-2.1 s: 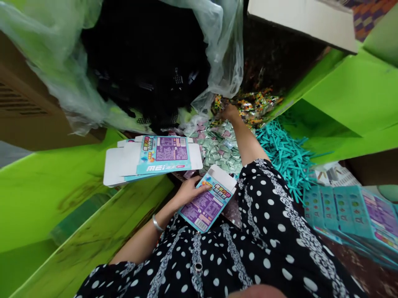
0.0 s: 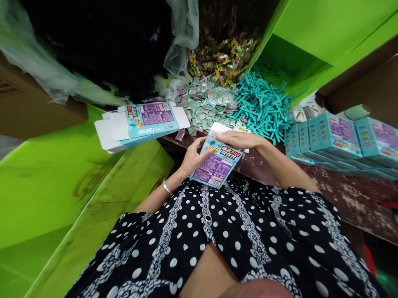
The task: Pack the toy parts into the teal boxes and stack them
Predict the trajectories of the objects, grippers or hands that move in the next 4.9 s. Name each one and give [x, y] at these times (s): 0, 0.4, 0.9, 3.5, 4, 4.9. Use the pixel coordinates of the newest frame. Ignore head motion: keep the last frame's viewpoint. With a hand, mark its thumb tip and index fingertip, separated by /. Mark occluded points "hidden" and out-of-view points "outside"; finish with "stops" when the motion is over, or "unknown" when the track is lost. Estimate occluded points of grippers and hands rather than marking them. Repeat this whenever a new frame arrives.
teal and purple toy box: [216, 161] [214, 163] [216, 170] hidden hidden hidden
teal and purple toy box: [150, 118] [150, 118] [150, 118] hidden [208, 164] [210, 163]
left hand: [215, 150]/[210, 138] [209, 152]/[202, 138] [211, 144]/[202, 144] unknown
right hand: [212, 139]/[213, 148] [233, 142]/[230, 137] [232, 150]/[237, 152] [239, 151]/[252, 112] [227, 170]/[216, 166] [223, 138]/[219, 138]

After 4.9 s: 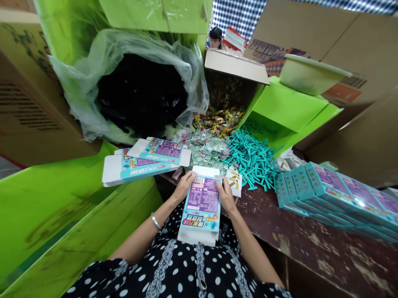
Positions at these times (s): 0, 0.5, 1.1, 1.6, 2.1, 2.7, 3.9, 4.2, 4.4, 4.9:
teal and purple toy box: [202, 205] [199, 218] [199, 213] [190, 184] [184, 216] [173, 208] [195, 197] [197, 196] [193, 197] [193, 195]
white pickaxe picture card: [234, 182] [234, 182] [234, 182] [234, 182] [234, 182] [234, 182] [226, 174] hidden hidden hidden
left hand: [198, 174]/[199, 177] [197, 184]/[190, 187] [197, 188]/[200, 186] [176, 175]/[174, 170] [190, 212]/[187, 205] [180, 196]/[175, 196] [200, 189]/[195, 188] [201, 187]/[197, 185] [199, 187]/[194, 186] [197, 185]/[196, 185]
right hand: [216, 180]/[213, 179] [208, 186]/[212, 190] [209, 187]/[200, 187] [213, 203]/[213, 182] [201, 181]/[199, 185] [203, 179]/[202, 179] [238, 173]/[238, 176] [244, 174]/[243, 177] [251, 182]/[253, 184] [252, 167]/[262, 166]

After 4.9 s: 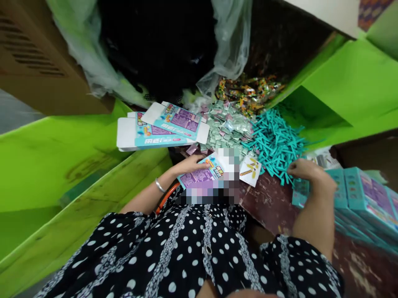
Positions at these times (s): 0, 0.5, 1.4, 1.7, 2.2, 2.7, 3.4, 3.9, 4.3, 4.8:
teal and purple toy box: [205, 175] [204, 176] [205, 172] [205, 172] [216, 165] [212, 176] [213, 172] [212, 171] [214, 167] [224, 181]
clear bag of colorful parts: hidden hidden hidden hidden hidden hidden hidden [253, 91] [253, 120] hidden
teal plastic stick: [295, 162] [189, 87] [259, 127] [266, 129] [237, 141] [225, 145] hidden hidden hidden hidden
black toy pickaxe: hidden hidden [239, 129] [244, 137] [228, 146] hidden hidden hidden hidden hidden
left hand: [212, 167]/[210, 165] [211, 166]/[207, 166] [210, 161]/[206, 161] [209, 161]/[205, 160] [214, 157]/[210, 153] [214, 166]/[211, 163] [212, 158]/[210, 158] [213, 159]/[211, 158] [214, 159]/[212, 156] [224, 171]/[220, 165]
right hand: [277, 160]/[290, 161] [186, 96]/[189, 98] [247, 131]/[252, 135] [253, 132]/[258, 132] [238, 144]/[241, 148] [230, 134]/[227, 136] [241, 102]/[247, 100] [240, 97]/[246, 97] [263, 111]/[264, 115] [232, 157]/[234, 157]

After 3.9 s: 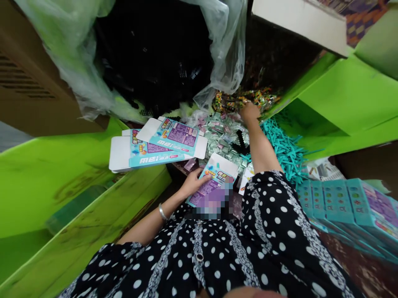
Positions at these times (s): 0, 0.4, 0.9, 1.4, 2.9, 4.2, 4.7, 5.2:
teal and purple toy box: [212, 187] [213, 184] [225, 200] [227, 205] [224, 227] hidden hidden hidden
clear bag of colorful parts: [249, 103] [251, 134] hidden hidden hidden hidden hidden hidden
left hand: [212, 175]/[209, 173] [214, 176]/[211, 171] [225, 191]/[220, 182] [225, 193]/[221, 178] [228, 207]/[229, 201] unknown
right hand: [236, 109]/[242, 108] [260, 125]/[262, 129] [232, 174]/[234, 173] [241, 173]/[238, 179] [244, 210]/[230, 198] unknown

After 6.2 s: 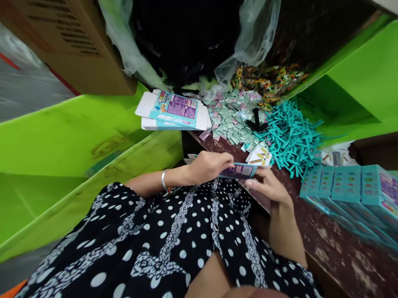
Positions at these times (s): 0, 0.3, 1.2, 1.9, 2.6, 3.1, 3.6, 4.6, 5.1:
teal and purple toy box: [235, 171] [224, 176] [226, 171] [225, 174] [223, 172] [219, 182] [212, 172] [213, 168] [222, 159]
white pickaxe picture card: [259, 156] [259, 156] [259, 156] [259, 156] [259, 156] [259, 156] [259, 156] [260, 158] [264, 146]
left hand: [232, 162]/[229, 166] [228, 188]/[236, 181] [226, 142]/[219, 150] [228, 151]/[226, 149] [220, 151]/[219, 150] [219, 184]/[224, 167] [215, 170]/[214, 165] [216, 165]/[212, 161] [225, 155]/[219, 150]
right hand: [245, 182]/[237, 177] [234, 192]/[226, 187] [249, 155]/[241, 160] [235, 156]/[228, 152] [234, 166]/[231, 148] [242, 186]/[239, 179] [255, 170]/[258, 166] [258, 167]/[262, 161] [271, 148]/[269, 153]

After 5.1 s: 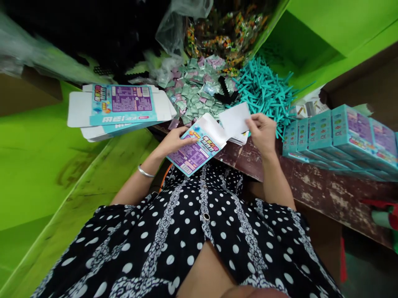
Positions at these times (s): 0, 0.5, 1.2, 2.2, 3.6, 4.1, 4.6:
teal and purple toy box: [197, 146] [198, 145] [194, 143] [203, 147] [100, 117] [191, 146] [195, 135]
black toy pickaxe: [225, 93] [224, 89] [276, 113] [230, 130] hidden hidden hidden
small pink sachet: [173, 124] [173, 124] [173, 124] [173, 124] [173, 136] [204, 115] hidden
left hand: [198, 140]/[194, 136] [199, 136]/[193, 136] [195, 135]/[190, 137] [204, 141]/[199, 137] [89, 115]/[75, 125] [192, 138]/[187, 134] [194, 128]/[188, 129]
right hand: [243, 118]/[244, 124] [221, 85]/[227, 85] [265, 103]/[272, 105] [220, 135]/[228, 127] [175, 141]/[172, 136] [200, 117]/[202, 116] [227, 64]/[227, 67]

